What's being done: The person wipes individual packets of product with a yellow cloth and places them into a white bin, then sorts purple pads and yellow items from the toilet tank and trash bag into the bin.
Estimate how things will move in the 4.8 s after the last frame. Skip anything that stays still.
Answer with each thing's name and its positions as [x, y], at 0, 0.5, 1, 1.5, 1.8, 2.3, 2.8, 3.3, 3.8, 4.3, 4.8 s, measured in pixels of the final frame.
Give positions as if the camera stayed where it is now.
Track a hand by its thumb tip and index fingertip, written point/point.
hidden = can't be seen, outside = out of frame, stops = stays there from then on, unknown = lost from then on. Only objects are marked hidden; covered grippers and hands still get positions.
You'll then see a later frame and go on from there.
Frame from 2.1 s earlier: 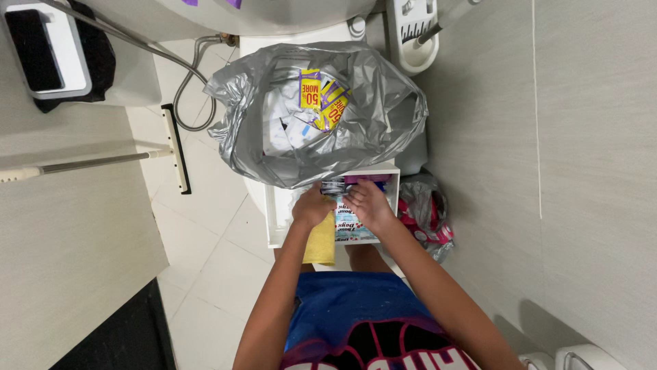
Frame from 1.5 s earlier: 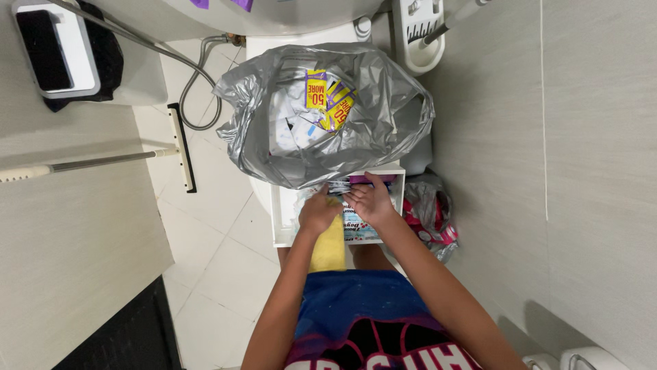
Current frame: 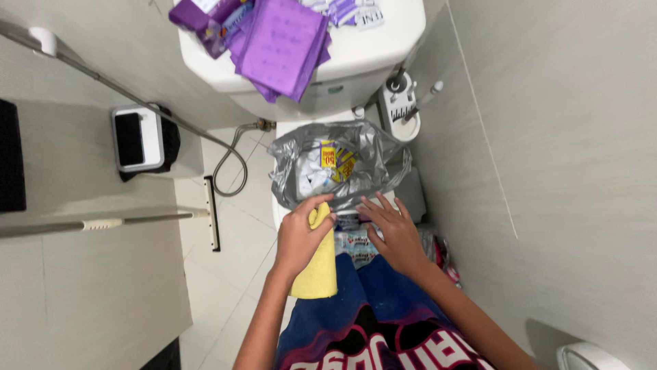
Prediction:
yellow cloth: [316, 259] [300, 145] [312, 131] [314, 142] [315, 147] [316, 149] [319, 145] [261, 28] [282, 36] [287, 23] [291, 18]
bunch of purple Pantene shampoo sachets: [347, 12] [347, 12] [347, 12] [341, 15] [347, 23] [349, 25] [351, 20] [349, 20] [368, 21] [374, 42] [420, 37]
purple and yellow Pantene conditioner sachets: [370, 15] [370, 15] [370, 15] [370, 15] [370, 15] [370, 15] [370, 15] outside outside [334, 4] [377, 14]
left hand: [334, 213]/[330, 193] [318, 70]/[310, 53] [326, 61]/[321, 49] [328, 70]/[323, 61] [330, 77]/[325, 69] [327, 80]/[325, 72] [325, 74]/[320, 68] outside outside [325, 0]/outside [328, 26]/outside
right hand: [369, 228]/[359, 207] [355, 68]/[348, 48] [328, 17]/outside [333, 46]/[340, 2] [356, 46]/[359, 23] [356, 39]/[357, 25] [339, 34]/[381, 16] [347, 34]/[373, 8] [362, 29]/[374, 12] [366, 48]/[378, 30] [409, 45]/[419, 28]

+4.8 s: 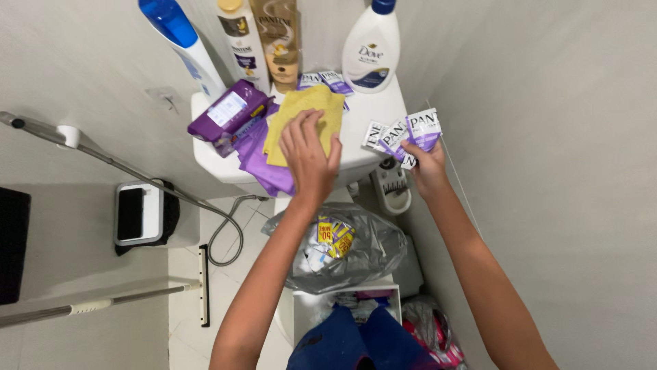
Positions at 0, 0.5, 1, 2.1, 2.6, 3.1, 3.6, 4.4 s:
yellow cloth: [303, 121] [315, 134] stops
bunch of purple Pantene shampoo sachets: [413, 133] [405, 194] [394, 217] [340, 235] [335, 245] [293, 232] [333, 255] [353, 257]
purple and yellow Pantene conditioner sachets: [379, 140] [371, 208] [324, 244] [314, 240] [325, 255] [372, 280] [403, 288] [378, 276]
left hand: [336, 136]/[318, 112] [372, 216]/[372, 214] [320, 232]/[323, 229] [316, 231]/[313, 231] [336, 250]/[327, 242] [284, 233]/[284, 224] [331, 257]/[327, 241] [341, 259]/[337, 251]
right hand: [404, 143]/[412, 129] [397, 209]/[395, 195] [381, 233]/[388, 213] [354, 266]/[354, 232] [338, 267]/[347, 237] [366, 256]/[370, 234] [390, 251]/[388, 227] [358, 261]/[359, 249]

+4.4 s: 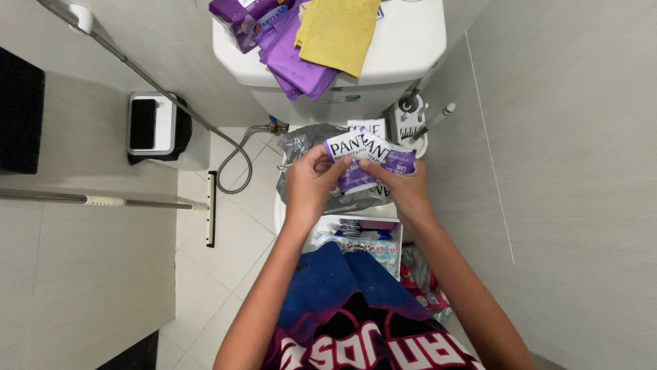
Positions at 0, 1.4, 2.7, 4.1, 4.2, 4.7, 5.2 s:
bunch of purple Pantene shampoo sachets: [359, 161] [362, 183] [346, 168] [323, 151] [322, 144] [349, 69] [353, 50]
purple and yellow Pantene conditioner sachets: [388, 152] [395, 142] [382, 170] [386, 161] [389, 156] [387, 58] [397, 17]
left hand: [348, 160]/[344, 154] [372, 178]/[370, 169] [345, 157]/[337, 139] [324, 148]/[320, 136] [321, 140]/[316, 129] [351, 64]/[346, 57] [355, 44]/[348, 39]
right hand: [365, 165]/[367, 155] [387, 146]/[368, 138] [375, 168]/[360, 170] [389, 157]/[382, 149] [392, 151]/[382, 142] [391, 54]/[387, 34] [396, 21]/outside

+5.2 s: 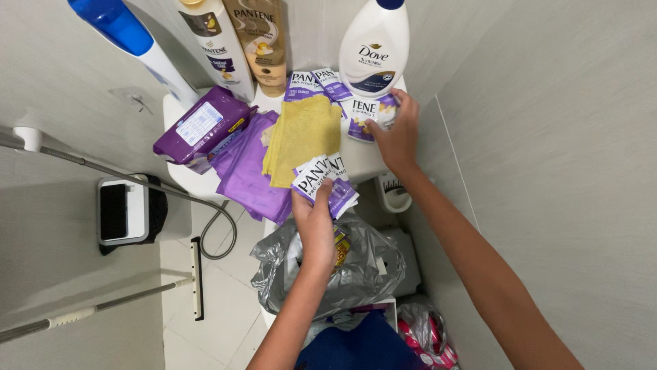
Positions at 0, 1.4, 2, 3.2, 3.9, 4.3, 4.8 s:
yellow cloth: [303, 138] [303, 138] [303, 138] [319, 138] [175, 121] [189, 153] [273, 135]
bunch of purple Pantene shampoo sachets: [324, 184] [344, 206] [336, 271] [352, 206] [304, 196] [311, 188] [348, 178]
left hand: [326, 181]/[319, 170] [321, 200]/[328, 185] [327, 280]/[330, 254] [314, 153]/[284, 129] [192, 167]/[152, 164] [193, 185]/[168, 175] [252, 153]/[234, 135]
right hand: [368, 124]/[394, 93] [367, 226]/[373, 225] [361, 317]/[385, 290] [345, 193]/[338, 186] [293, 185]/[281, 181] [299, 181]/[288, 177] [330, 179]/[333, 169]

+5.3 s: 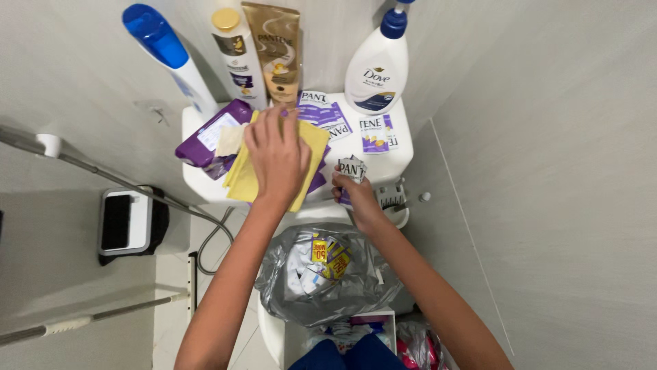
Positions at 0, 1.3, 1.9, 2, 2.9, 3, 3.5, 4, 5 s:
yellow cloth: [275, 162] [292, 228] [333, 308] [335, 309] [325, 278] [321, 267] [319, 275] stops
bunch of purple Pantene shampoo sachets: [350, 178] [337, 234] [361, 285] [361, 284] [401, 278] [398, 273] [392, 206] [394, 197] [398, 202]
small bunch of purple Pantene shampoo sachets: [323, 113] [323, 113] [323, 113] [323, 113] [323, 113] [323, 113] [323, 113] [333, 114] [358, 138]
left hand: [298, 140]/[293, 113] [214, 175]/[235, 171] [324, 275]/[311, 259] [330, 291]/[321, 271] [318, 280]/[324, 267] [338, 298]/[342, 281] [353, 149]/[346, 114] [359, 138]/[353, 118] [363, 179]/[361, 151]
right hand: [336, 176]/[336, 171] [327, 232]/[316, 244] [343, 299]/[341, 291] [344, 297]/[340, 292] [390, 270]/[389, 266] [386, 267]/[385, 262] [375, 202]/[374, 195] [378, 190]/[376, 184] [383, 195]/[384, 187]

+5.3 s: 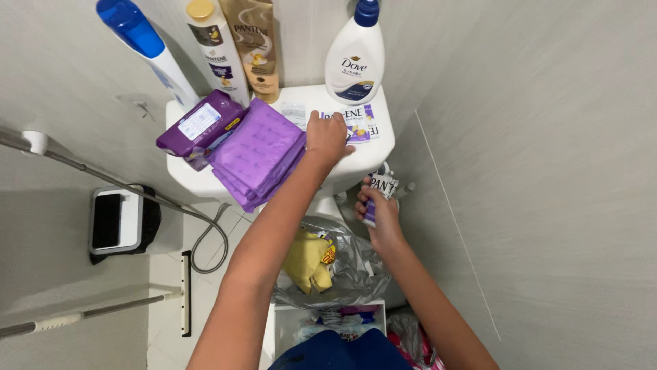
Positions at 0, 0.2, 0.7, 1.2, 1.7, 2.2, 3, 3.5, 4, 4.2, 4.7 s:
bunch of purple Pantene shampoo sachets: [380, 195] [382, 198] [379, 196] [353, 226] [342, 242] [338, 245] [343, 267] [337, 277] [340, 310] [343, 308] [327, 289]
small bunch of purple Pantene shampoo sachets: [328, 121] [331, 120] [337, 141] [317, 224] [321, 263] [320, 258] [323, 274] [317, 291] [325, 319] [328, 316] [280, 307]
left hand: [351, 153]/[334, 129] [337, 134]/[338, 124] [336, 138]/[329, 124] [314, 242]/[307, 222] [296, 291]/[294, 274] [317, 286]/[312, 257] [317, 294]/[319, 268] [295, 314]/[302, 309] [295, 340]/[310, 339] [306, 351]/[311, 338] [268, 305]/[255, 249]
right hand: [365, 189]/[364, 181] [367, 191]/[366, 184] [367, 188]/[363, 181] [340, 216]/[337, 210] [328, 229]/[320, 229] [327, 247]/[323, 228] [341, 253]/[316, 245] [333, 266]/[307, 253] [332, 319]/[320, 318] [339, 318]/[323, 322] [329, 291]/[307, 285]

